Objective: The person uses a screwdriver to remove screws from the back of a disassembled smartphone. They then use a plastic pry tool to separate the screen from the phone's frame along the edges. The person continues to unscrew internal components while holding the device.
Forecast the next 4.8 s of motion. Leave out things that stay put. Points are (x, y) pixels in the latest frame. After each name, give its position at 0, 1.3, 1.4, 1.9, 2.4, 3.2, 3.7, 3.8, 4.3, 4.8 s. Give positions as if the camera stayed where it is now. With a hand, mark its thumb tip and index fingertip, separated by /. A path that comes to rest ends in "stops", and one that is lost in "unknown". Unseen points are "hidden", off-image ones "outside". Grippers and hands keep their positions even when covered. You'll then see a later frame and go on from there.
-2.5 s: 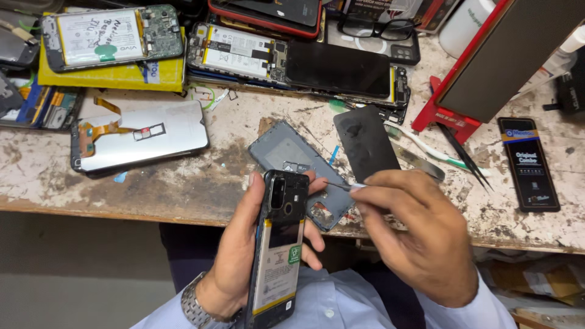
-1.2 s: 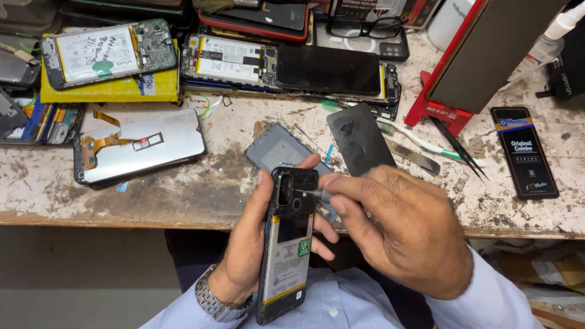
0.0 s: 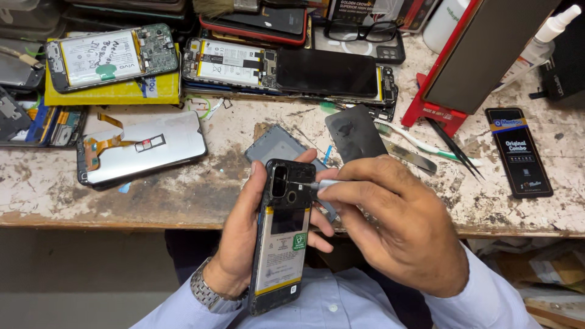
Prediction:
black smartphone with exposed battery: (282, 238) (290, 228) (289, 228) (289, 230) (286, 231) stops
silver precision screwdriver: (327, 186) (338, 198) (334, 198) (324, 198) (312, 194) (321, 189) (329, 182) (321, 184) (323, 179) (332, 180)
left hand: (254, 162)/(317, 153) (244, 169)/(326, 183) (243, 172)/(322, 179) (248, 173)/(304, 144) (254, 179)/(302, 150) (252, 170)/(305, 148) (251, 166)/(305, 144) stops
right hand: (337, 205)/(330, 192) (344, 205)/(357, 187) (340, 207)/(351, 188) (333, 209)/(345, 190) (334, 218)/(337, 193) (328, 193)/(326, 171) (336, 187)/(336, 157) (330, 195)/(327, 173) (332, 180)/(332, 160) (323, 197)/(335, 168)

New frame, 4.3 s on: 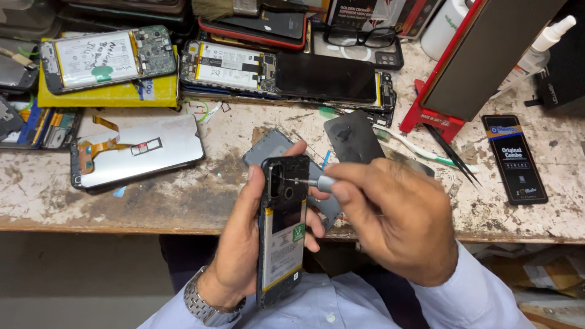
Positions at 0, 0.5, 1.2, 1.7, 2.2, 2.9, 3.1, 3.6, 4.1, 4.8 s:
black smartphone with exposed battery: (282, 230) (285, 232) (261, 228) (271, 218) (277, 197) (264, 181) (276, 168) (278, 166) (282, 162) (284, 212)
silver precision screwdriver: (327, 184) (336, 185) (367, 173) (334, 181) (327, 194) stops
thin flat metal pry tool: (409, 162) (409, 162) (409, 162) (409, 162) (409, 162) (409, 162) (409, 162) (409, 162) (409, 162) (396, 160)
left hand: (249, 167)/(302, 145) (251, 167)/(306, 147) (208, 168)/(289, 163) (209, 162)/(293, 153) (212, 148)/(295, 139) (270, 171)/(265, 148) (277, 155)/(268, 129) (280, 156)/(273, 135) (282, 155)/(270, 128) (283, 175)/(287, 159)
right hand: (332, 184)/(333, 165) (324, 201)/(336, 173) (369, 182)/(378, 167) (329, 192)/(347, 188) (342, 202)/(343, 191) (317, 238)/(310, 210) (334, 238)/(324, 197) (335, 236)/(326, 197) (350, 227)/(341, 201) (397, 166)/(406, 158)

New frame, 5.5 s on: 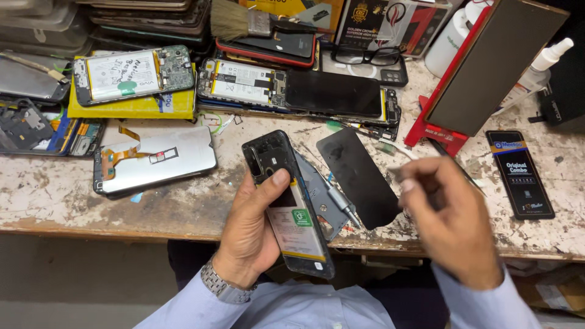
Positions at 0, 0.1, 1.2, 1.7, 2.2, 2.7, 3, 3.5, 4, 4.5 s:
black smartphone with exposed battery: (289, 206) (289, 199) (290, 176) (269, 165) (267, 167) (269, 170) (271, 171) (272, 176) (265, 172) (272, 169)
thin flat metal pry tool: (400, 175) (398, 199) (367, 158) (348, 205) (338, 198) (332, 185) (326, 181) (324, 184) (319, 185) (333, 200)
left hand: (281, 173)/(283, 155) (279, 170)/(281, 150) (310, 197)/(299, 148) (300, 182)/(271, 144) (302, 183)/(266, 138) (303, 186)/(272, 143) (306, 188)/(277, 148) (307, 194)/(278, 157) (312, 196)/(280, 159) (292, 179)/(277, 153)
right hand: (405, 184)/(405, 174) (381, 216)/(386, 196) (376, 161)/(366, 140) (352, 212)/(354, 203) (343, 202)/(345, 197) (336, 189)/(338, 181) (332, 187)/(332, 179) (328, 189)/(328, 183) (322, 187)/(330, 185) (333, 198)/(340, 193)

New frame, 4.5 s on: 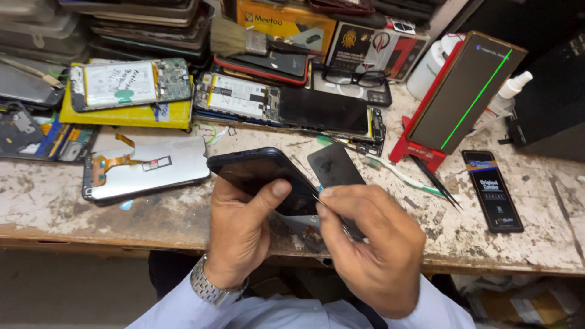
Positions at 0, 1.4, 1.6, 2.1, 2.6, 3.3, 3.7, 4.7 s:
black smartphone with exposed battery: (265, 180) (282, 193) (286, 191) (300, 202) (307, 198) (315, 197) (312, 197) (312, 193)
thin flat metal pry tool: (325, 207) (334, 198) (338, 197) (383, 209) (357, 203) (366, 205) (358, 205) (354, 198)
left hand: (284, 189)/(270, 165) (311, 215)/(299, 200) (308, 209)/(298, 198) (311, 213)/(309, 200) (315, 211)/(308, 198) (316, 209)/(313, 199) (317, 209)/(314, 197) (311, 205)/(311, 191)
right hand: (323, 207)/(330, 202) (328, 199)/(341, 195) (341, 203)/(346, 193) (368, 211)/(365, 198) (362, 210)/(364, 194) (367, 209)/(366, 198) (363, 211)/(362, 197) (358, 205)/(359, 190)

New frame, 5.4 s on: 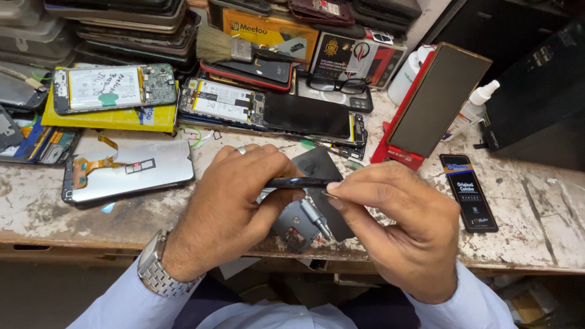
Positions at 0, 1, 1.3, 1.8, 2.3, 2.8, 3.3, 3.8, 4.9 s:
black smartphone with exposed battery: (291, 184) (287, 191) (267, 172) (284, 136) (226, 157) (242, 143) (236, 145) (230, 146) (241, 154)
thin flat metal pry tool: (336, 197) (351, 201) (342, 222) (338, 205) (314, 209) (296, 211) (331, 196) (311, 194) (315, 196)
left hand: (297, 198)/(291, 182) (289, 206)/(296, 187) (275, 181)/(287, 162) (322, 173)/(199, 45) (223, 164)/(239, 91) (238, 151)/(234, 111) (258, 148)/(229, 127) (272, 154)/(221, 131) (240, 152)/(232, 130)
right hand: (336, 201)/(336, 188) (334, 203)/(331, 186) (345, 228)/(346, 211) (335, 203)/(346, 198) (294, 220)/(299, 219) (286, 214)/(289, 205) (315, 199)/(315, 187) (308, 194)/(309, 184) (310, 199)/(312, 188)

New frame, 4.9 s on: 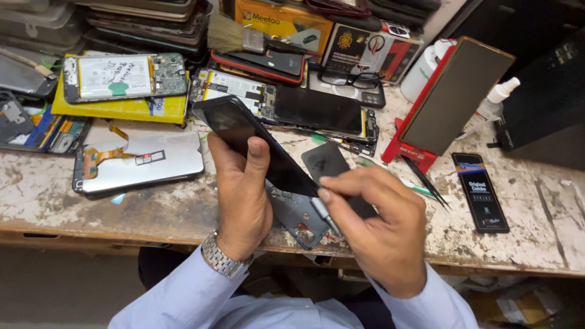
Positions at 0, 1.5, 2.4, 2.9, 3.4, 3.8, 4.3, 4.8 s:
black smartphone with exposed battery: (254, 146) (262, 150) (261, 146) (269, 152) (288, 161) (289, 162) (268, 138) (272, 137)
thin flat metal pry tool: (331, 191) (322, 176) (308, 148) (342, 161) (346, 160) (330, 165) (351, 149) (337, 155)
left hand: (255, 144)/(245, 121) (277, 148)/(254, 122) (293, 159)/(262, 127) (311, 172)/(271, 132) (326, 182)/(276, 139) (324, 180)/(269, 136) (316, 170)/(262, 115) (317, 166)/(263, 118)
right hand: (326, 194)/(328, 182) (315, 178)/(318, 168) (309, 154)/(312, 143) (345, 171)/(349, 155) (348, 173)/(348, 160) (338, 183)/(336, 158) (339, 158)/(338, 123) (319, 160)/(324, 105)

